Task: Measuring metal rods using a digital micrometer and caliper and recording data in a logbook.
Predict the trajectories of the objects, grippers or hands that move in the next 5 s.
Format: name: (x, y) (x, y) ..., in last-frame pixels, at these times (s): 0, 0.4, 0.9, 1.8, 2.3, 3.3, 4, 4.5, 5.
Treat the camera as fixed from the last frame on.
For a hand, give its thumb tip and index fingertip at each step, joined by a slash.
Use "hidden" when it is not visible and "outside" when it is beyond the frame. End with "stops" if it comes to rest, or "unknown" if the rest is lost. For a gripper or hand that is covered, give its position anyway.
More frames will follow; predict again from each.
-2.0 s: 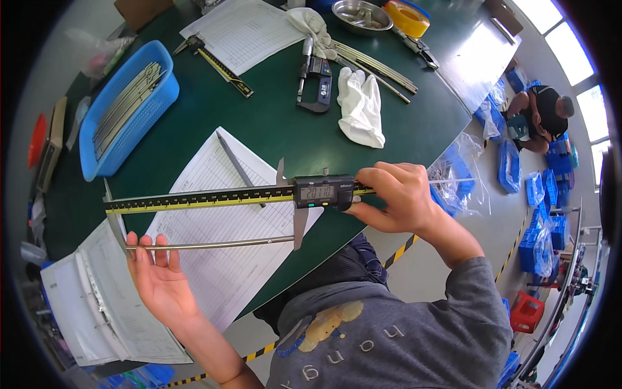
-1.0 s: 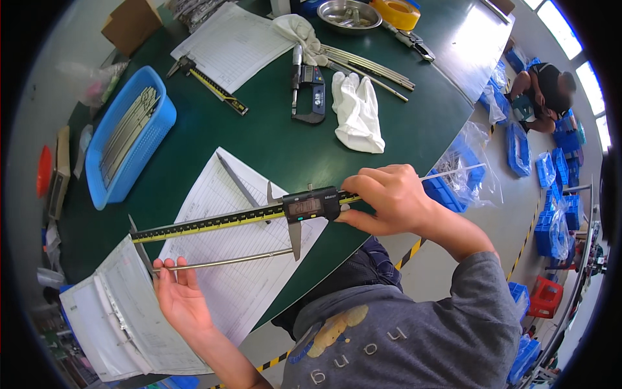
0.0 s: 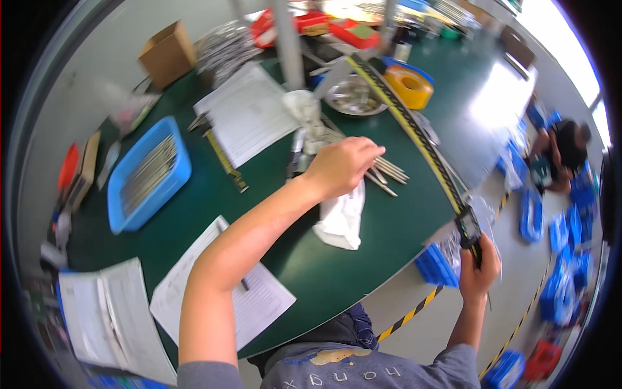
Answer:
large digital caliper: (432, 156) (296, 225) (222, 297) (279, 88) (273, 102) (232, 161) stops
thin metal rod: (309, 194) (355, 141) (355, 141) (355, 141) (355, 141) hidden hidden hidden hidden
black pen: (242, 281) (242, 281) (242, 281) (242, 281) (242, 281) (247, 263) (250, 276) stops
left hand: (370, 163)/(379, 150) (166, 197)/(244, 220) (146, 292)/(231, 296) (166, 270)/(180, 265) (222, 328)/(221, 324) (227, 306)/(225, 303) stops
right hand: (464, 248)/(479, 229) (417, 246)/(425, 213) (259, 299)/(237, 269) (262, 98)/(275, 93) (263, 106)/(270, 99) (220, 268)/(214, 257) (222, 275)/(218, 267) stops

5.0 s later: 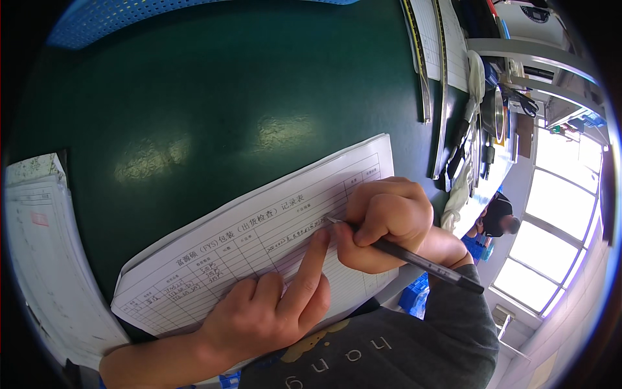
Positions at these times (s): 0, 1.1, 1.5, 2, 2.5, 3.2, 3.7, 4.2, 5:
black pen: (406, 256) (413, 250) (415, 251) (414, 245) (416, 250) (418, 249) (421, 247) (419, 246) (413, 254)
right hand: (338, 228)/(371, 235) (344, 224)/(379, 229) (351, 220)/(385, 230) (349, 222)/(384, 226) (355, 216)/(386, 227) (357, 217)/(388, 227) (363, 215)/(397, 224) (353, 216)/(388, 223) (346, 227)/(379, 234)

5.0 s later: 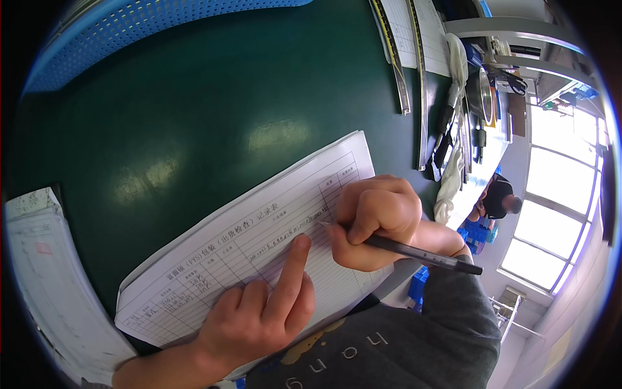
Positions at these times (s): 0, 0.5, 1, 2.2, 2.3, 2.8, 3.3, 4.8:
black pen: (402, 249) (406, 234) (413, 230) (326, 308) (338, 311) (376, 272) (440, 198) hidden
left hand: (283, 286)/(287, 280) (283, 285)/(286, 281) (284, 296)/(288, 282) (251, 310)/(249, 301) (253, 312)/(251, 300) (222, 307)/(219, 277) (197, 300)/(186, 271) (250, 271)/(241, 250)
right hand: (330, 228)/(362, 233) (335, 222)/(368, 224) (353, 199)/(361, 202) (258, 281)/(292, 291) (256, 282)/(291, 293) (350, 241)/(359, 230) (437, 187)/(460, 176) (450, 128)/(456, 123)

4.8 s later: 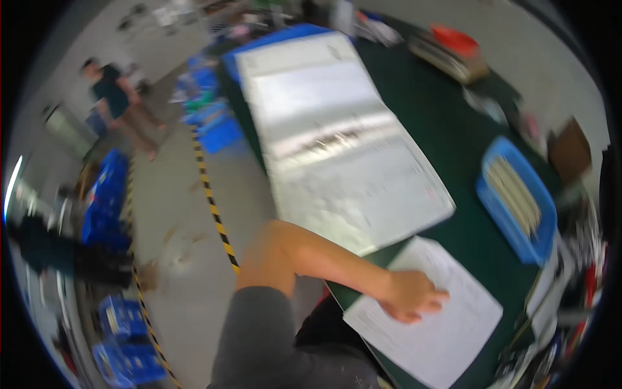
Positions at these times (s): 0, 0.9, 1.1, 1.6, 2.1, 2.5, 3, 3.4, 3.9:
black pen: hidden (478, 325) (476, 327) (495, 328) (468, 324) (470, 319) (469, 321) (468, 322) (474, 324)
right hand: outside (458, 303)/(471, 305) (454, 305)/(468, 308) (477, 313)/(488, 320) (449, 304)/(462, 308) (452, 299)/(464, 309) (451, 301)/(462, 312) (451, 302)/(462, 311) (457, 303)/(467, 313)

